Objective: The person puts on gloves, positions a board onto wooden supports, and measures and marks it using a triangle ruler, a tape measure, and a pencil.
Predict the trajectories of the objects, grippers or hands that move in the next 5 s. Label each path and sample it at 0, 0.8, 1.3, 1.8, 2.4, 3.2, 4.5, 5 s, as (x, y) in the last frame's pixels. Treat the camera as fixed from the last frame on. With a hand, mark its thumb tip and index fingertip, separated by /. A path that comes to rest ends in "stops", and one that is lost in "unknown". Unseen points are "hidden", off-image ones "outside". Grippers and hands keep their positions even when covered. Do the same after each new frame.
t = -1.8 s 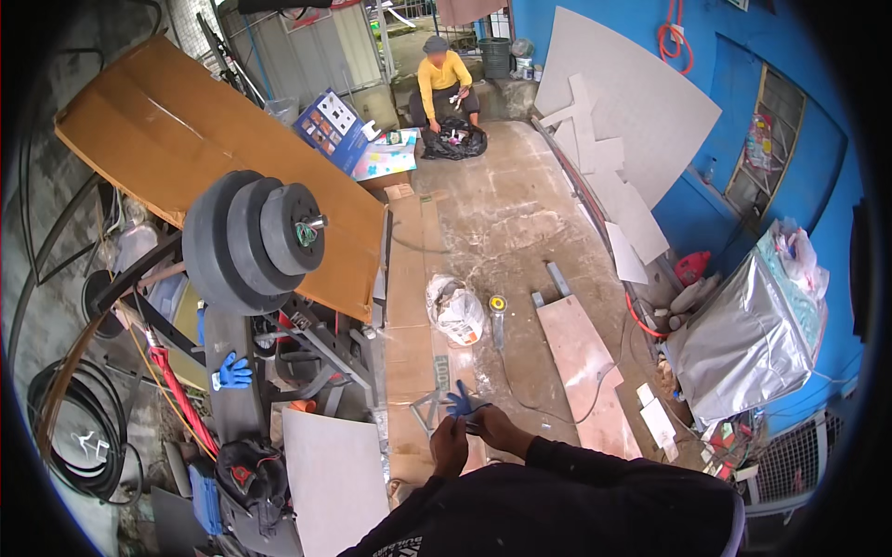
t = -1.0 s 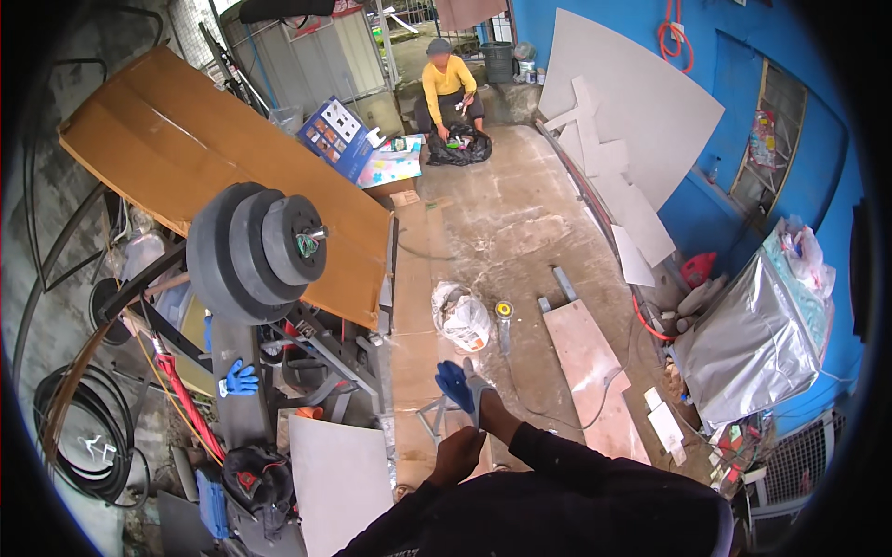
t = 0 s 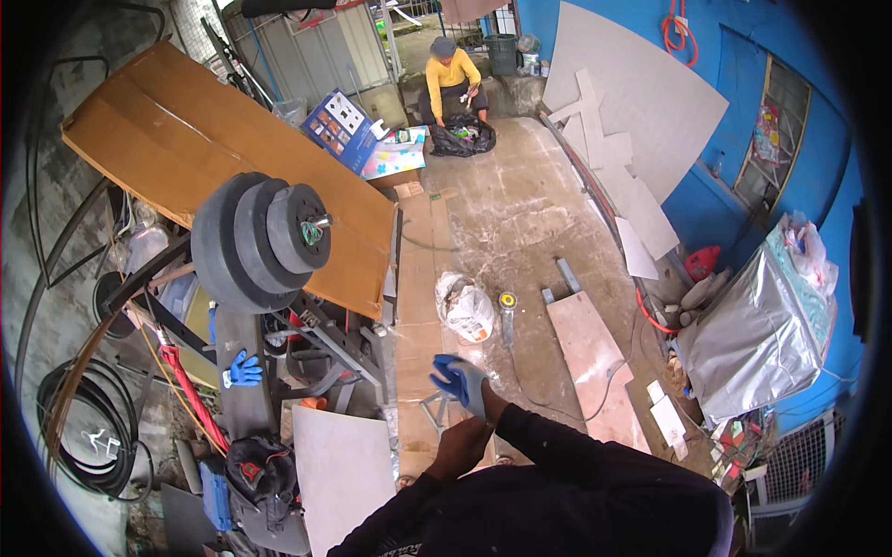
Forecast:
left hand: (492, 429)/(485, 433) (473, 407)/(466, 405) (464, 418)/(463, 423) (466, 419)/(463, 408) (472, 416)/(461, 406) (460, 398)/(458, 392) (243, 391)/(238, 381) (291, 384)/(299, 379)
right hand: (464, 355)/(440, 357) (447, 416)/(443, 405) (466, 430)/(468, 432) (462, 434)/(459, 428) (439, 380)/(449, 359) (432, 335)/(415, 342) (520, 456)/(523, 456) (344, 400)/(341, 403)

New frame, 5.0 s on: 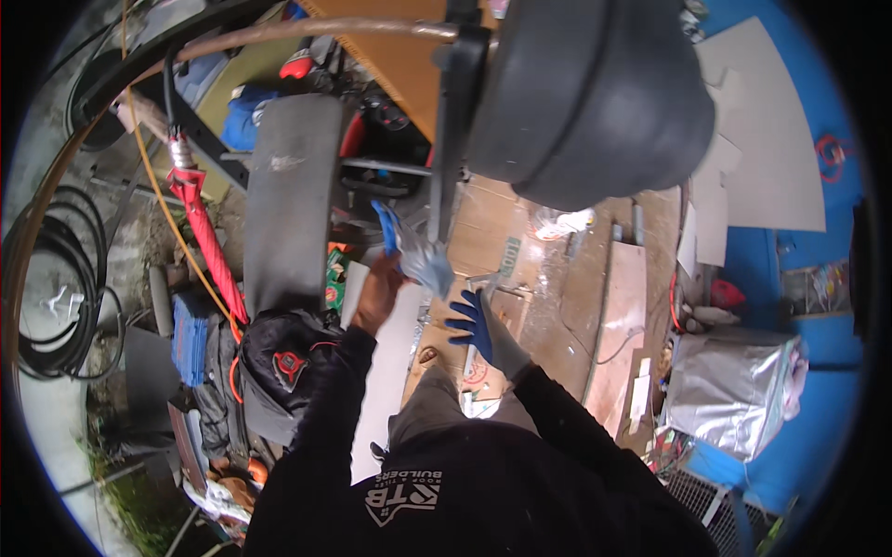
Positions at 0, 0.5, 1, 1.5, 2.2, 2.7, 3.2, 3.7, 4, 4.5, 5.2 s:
left hand: (391, 254)/(403, 247) (429, 312)/(437, 308) (457, 302)/(465, 299) (432, 300)/(443, 296) (499, 347)/(501, 334) (566, 317)/(563, 314) (659, 282)/(659, 278) (686, 260)/(681, 255) (652, 276)/(647, 269) (560, 312)/(564, 301) (592, 277)/(595, 286)

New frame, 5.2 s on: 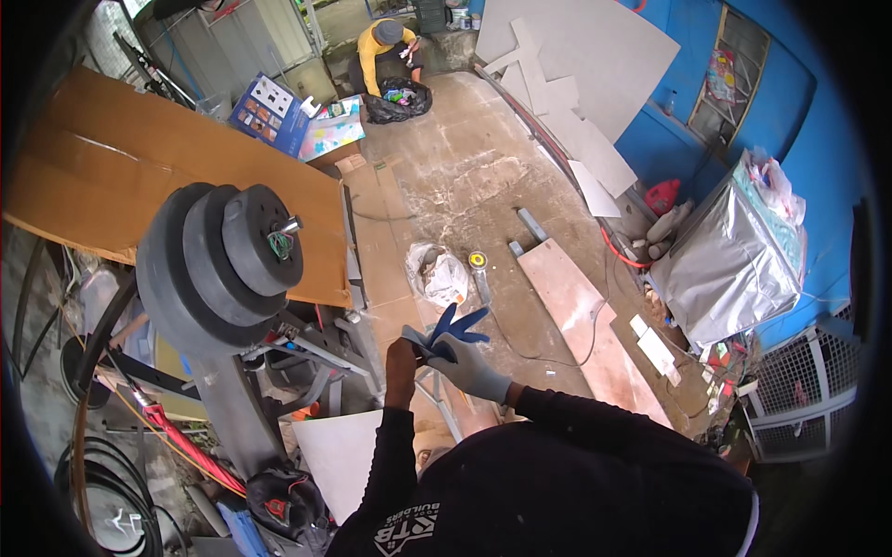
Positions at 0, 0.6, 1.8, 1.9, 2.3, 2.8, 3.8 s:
left hand: (409, 338)/(427, 340) (412, 338)/(430, 332) (406, 273)/(423, 264) (403, 273)/(415, 262) (324, 289)/(337, 242) (404, 245)/(402, 220) (463, 301)/(451, 283)
right hand: (429, 365)/(436, 350) (414, 378)/(417, 360) (400, 366)/(401, 354) (399, 367)/(400, 356) (419, 339)/(423, 333) (411, 322)/(415, 304) (418, 331)/(415, 323)

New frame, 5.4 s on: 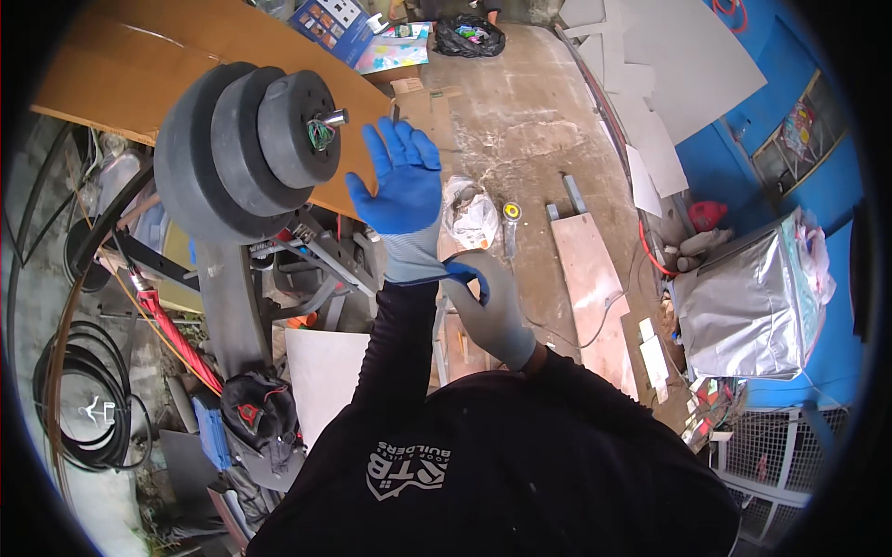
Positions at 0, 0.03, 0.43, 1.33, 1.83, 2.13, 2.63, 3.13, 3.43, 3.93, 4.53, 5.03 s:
left hand: (350, 176)/(371, 129) (348, 178)/(367, 130) (339, 176)/(359, 125) (495, 232)/(483, 225) (499, 270)/(492, 257) (465, 222)/(456, 212) (423, 166)/(441, 163) (394, 177)/(416, 162) (411, 165)/(433, 164) (508, 259)/(505, 246) (499, 262)/(491, 254) (530, 293)/(519, 294)
right hand: (448, 282)/(454, 266) (448, 282)/(453, 267) (441, 290)/(447, 277) (477, 253)/(467, 258) (441, 260)/(444, 256) (441, 295)/(444, 284) (435, 274)/(439, 263) (449, 276)/(452, 269) (473, 251)/(465, 245) (520, 180)/(511, 195) (525, 198)/(511, 201) (519, 200)/(498, 212)

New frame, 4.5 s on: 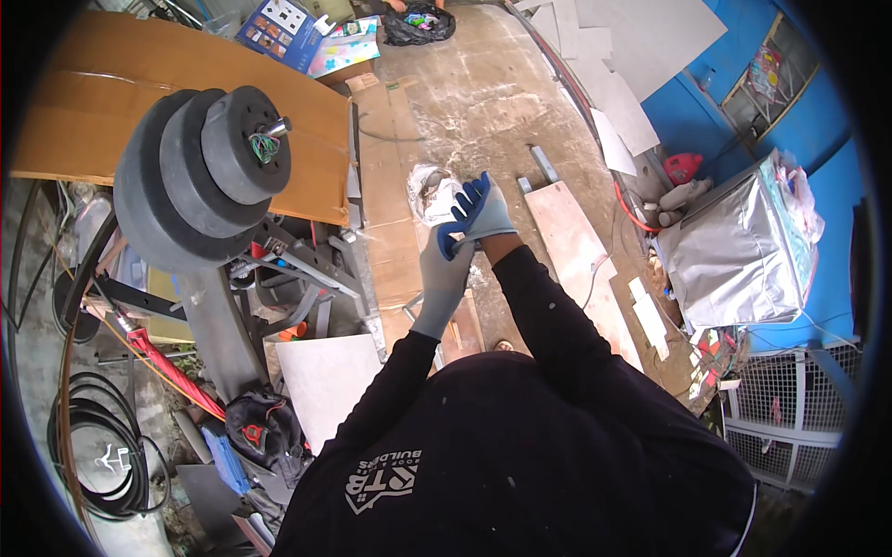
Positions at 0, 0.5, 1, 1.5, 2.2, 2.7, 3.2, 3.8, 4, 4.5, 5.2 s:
left hand: (469, 244)/(459, 237) (504, 270)/(494, 273) (486, 265)/(480, 258) (482, 259)/(480, 250) (490, 296)/(479, 292) (460, 350)/(458, 347) (377, 334)/(378, 341) (466, 265)/(465, 270) (484, 259)/(476, 257) (610, 210)/(604, 211) (588, 285)/(582, 284)
right hand: (488, 175)/(474, 180) (482, 178)/(464, 193) (460, 221)/(471, 231) (465, 253)/(458, 260) (468, 225)/(455, 239) (521, 319)/(508, 329) (554, 433)/(545, 440) (574, 396)/(562, 397) (531, 439)/(519, 434) (452, 377)/(446, 375) (369, 433)/(366, 426)

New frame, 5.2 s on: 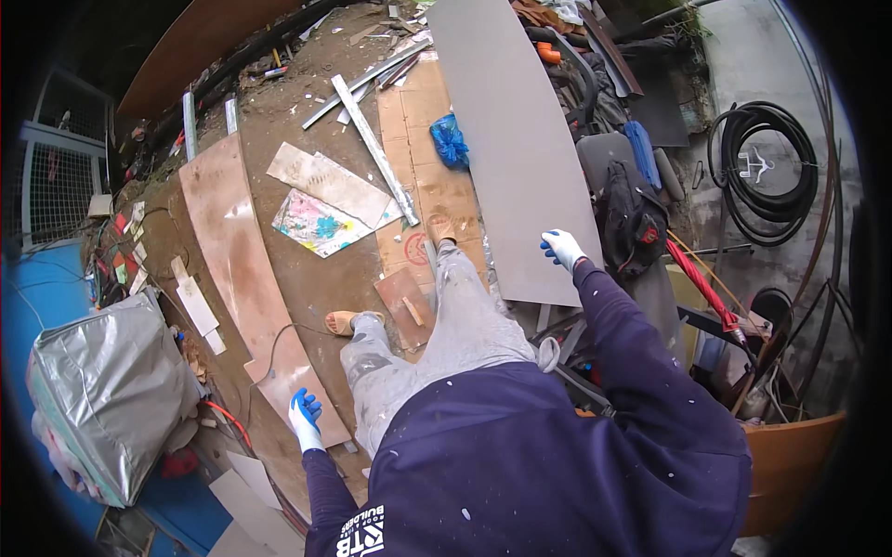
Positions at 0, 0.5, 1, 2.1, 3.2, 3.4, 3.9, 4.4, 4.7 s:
long light grey board: (519, 146) (524, 139) (519, 140) (476, 129) (255, 260) (240, 288) (232, 362) (279, 339) (282, 347)
left hand: (299, 392)/(303, 388) (358, 325)/(362, 326) (400, 276)/(404, 279) (368, 370)/(372, 367) (296, 416)/(293, 404) (282, 398)/(281, 383) (237, 369)/(247, 362) (307, 370)/(305, 356) (331, 370)/(324, 359)
right hand: (541, 233)/(541, 238) (560, 136)/(574, 132) (545, 131)/(554, 130) (499, 126)/(503, 127) (339, 221)/(343, 212) (328, 236)/(334, 226) (315, 242)/(318, 229) (294, 241)/(296, 235) (287, 244)/(287, 242)

